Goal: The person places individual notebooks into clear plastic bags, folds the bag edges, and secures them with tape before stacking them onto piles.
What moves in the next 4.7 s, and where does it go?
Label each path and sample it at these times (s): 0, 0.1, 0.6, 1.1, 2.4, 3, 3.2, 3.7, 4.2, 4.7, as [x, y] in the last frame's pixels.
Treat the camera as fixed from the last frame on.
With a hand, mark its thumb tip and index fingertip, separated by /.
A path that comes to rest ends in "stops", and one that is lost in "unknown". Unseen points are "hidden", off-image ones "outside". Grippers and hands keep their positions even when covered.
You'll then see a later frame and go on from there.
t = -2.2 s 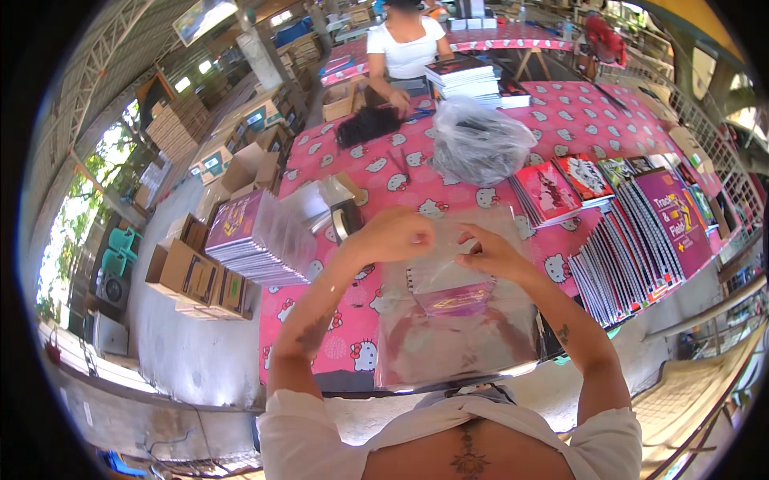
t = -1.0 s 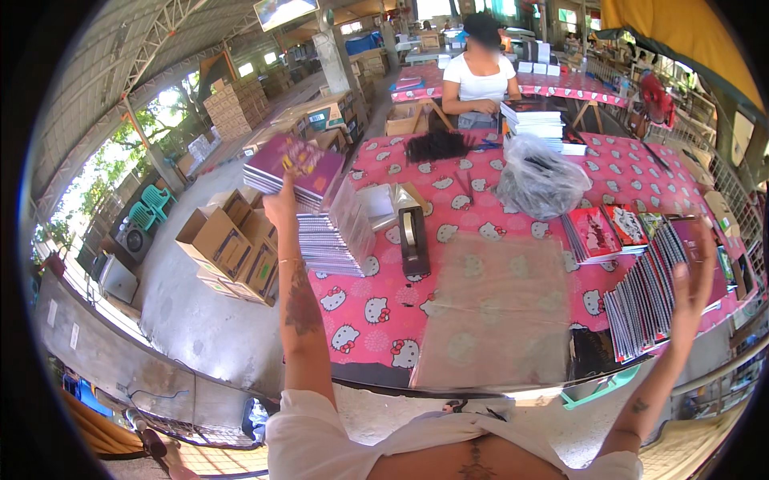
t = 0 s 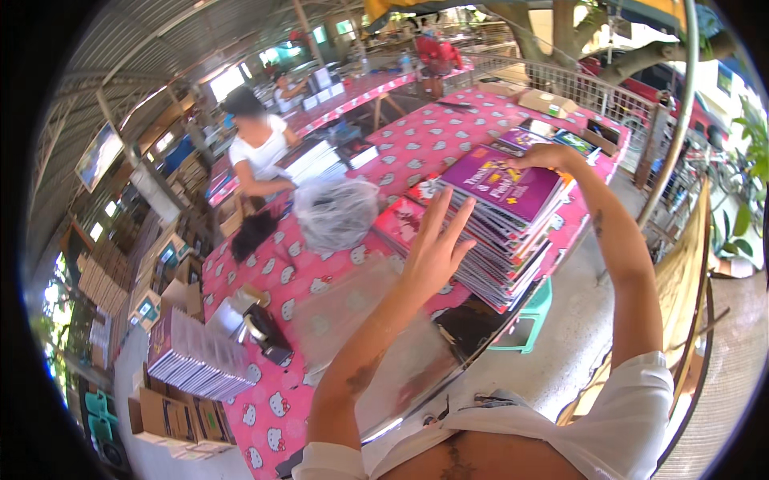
bundle of spiral notebooks with purple cover: [501, 186] [504, 188] [494, 189] [405, 237] [273, 423] [266, 423] [288, 391] [364, 341] stops
left hand: [473, 243]/[465, 205] [495, 233]/[496, 194] [479, 235]/[483, 197] [404, 284]/[392, 269] [243, 435]/[207, 418] [272, 435]/[243, 420] [274, 395]/[265, 393] [349, 340]/[335, 355] [368, 416]/[363, 410] [367, 410]/[363, 406]
right hand: [508, 165]/[520, 175] [511, 164]/[515, 176] [509, 165]/[505, 160] [429, 167]/[400, 160] [280, 431]/[270, 397] [273, 436]/[256, 400] [323, 373]/[326, 346] [392, 330]/[398, 332] [428, 380]/[420, 381] [421, 388]/[419, 385]

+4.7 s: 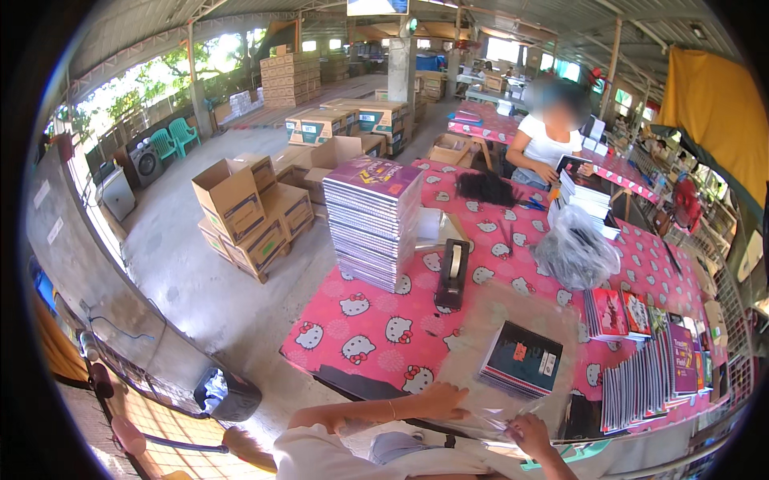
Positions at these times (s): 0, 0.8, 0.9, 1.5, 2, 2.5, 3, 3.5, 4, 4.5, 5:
clear plastic wrapping sheet: [507, 366] [522, 361] [519, 358] [528, 359] [525, 354] [523, 352] [528, 359] [522, 358] stops
left hand: [459, 405]/[458, 398] [474, 339]/[473, 340] [472, 336]/[471, 343] [554, 317]/[554, 313] [536, 315]/[537, 313] [540, 312]/[540, 311] [530, 353]/[529, 350] [523, 367]/[526, 354] [515, 369]/[522, 351] [449, 297]/[433, 282] [443, 294]/[441, 293]
right hand: [514, 429]/[515, 426] [587, 369]/[596, 363] [563, 372]/[580, 359] [506, 393]/[521, 372] [501, 390]/[513, 371] [500, 389]/[510, 369] [502, 389]/[515, 367] [497, 390]/[513, 365] [520, 385]/[542, 356] [520, 393]/[533, 366] [521, 393]/[534, 368]

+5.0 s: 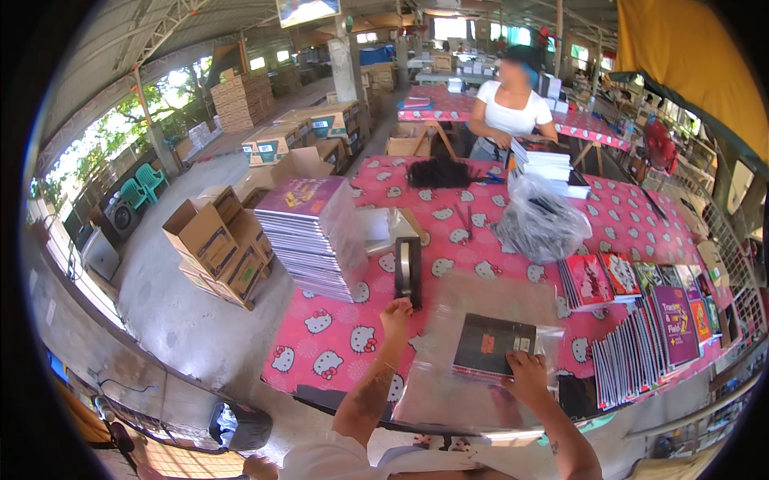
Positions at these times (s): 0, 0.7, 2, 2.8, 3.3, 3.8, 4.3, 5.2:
clear plastic wrapping sheet: [494, 347] [493, 345] [502, 337] [498, 339] [509, 329] [506, 329] [501, 337] [506, 348]
left hand: [405, 296]/[405, 295] [499, 350]/[480, 351] [408, 288]/[405, 291] [484, 312]/[494, 294] [507, 320]/[518, 317] [488, 301]/[480, 267] [488, 321]/[486, 317] [479, 345]/[490, 321]
right hand: [501, 384]/[509, 357] [495, 382]/[507, 355] [507, 355]/[511, 339] [483, 335]/[490, 312] [511, 370]/[506, 341] [531, 312]/[529, 291] [512, 323]/[508, 312] [507, 344]/[511, 327]

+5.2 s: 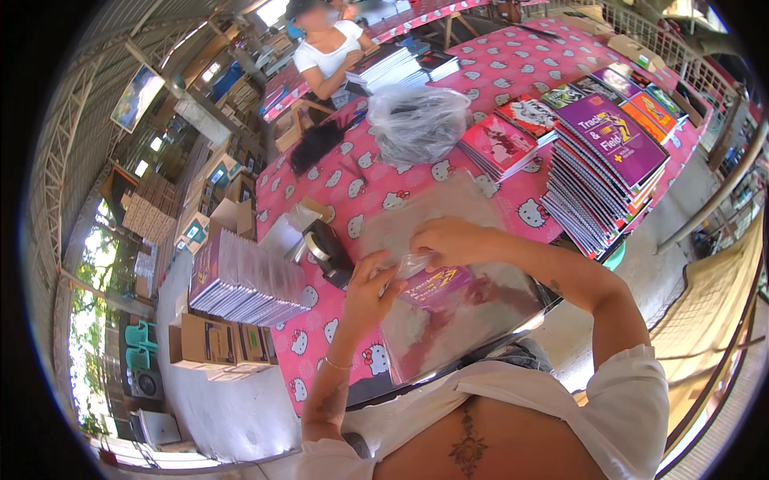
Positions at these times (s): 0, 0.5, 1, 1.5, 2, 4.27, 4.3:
bundle of spiral notebooks with purple cover: [433, 277] [428, 269] [426, 272] [431, 273] [424, 278] [420, 311] [420, 310]
clear plastic wrapping sheet: [430, 272] [426, 264] [425, 268] [430, 268] [423, 275] [419, 305] [419, 304]
left hand: [404, 286]/[395, 260] [402, 256]/[399, 244] [332, 269]/[334, 272] [322, 272]/[321, 276] [408, 261]/[414, 258] [375, 280]/[373, 259] [379, 278]/[376, 256]
right hand: [429, 268]/[421, 250] [430, 255]/[419, 232] [425, 248]/[419, 232] [429, 243]/[424, 227] [424, 249]/[411, 227] [389, 300]/[383, 278] [387, 301]/[380, 280]

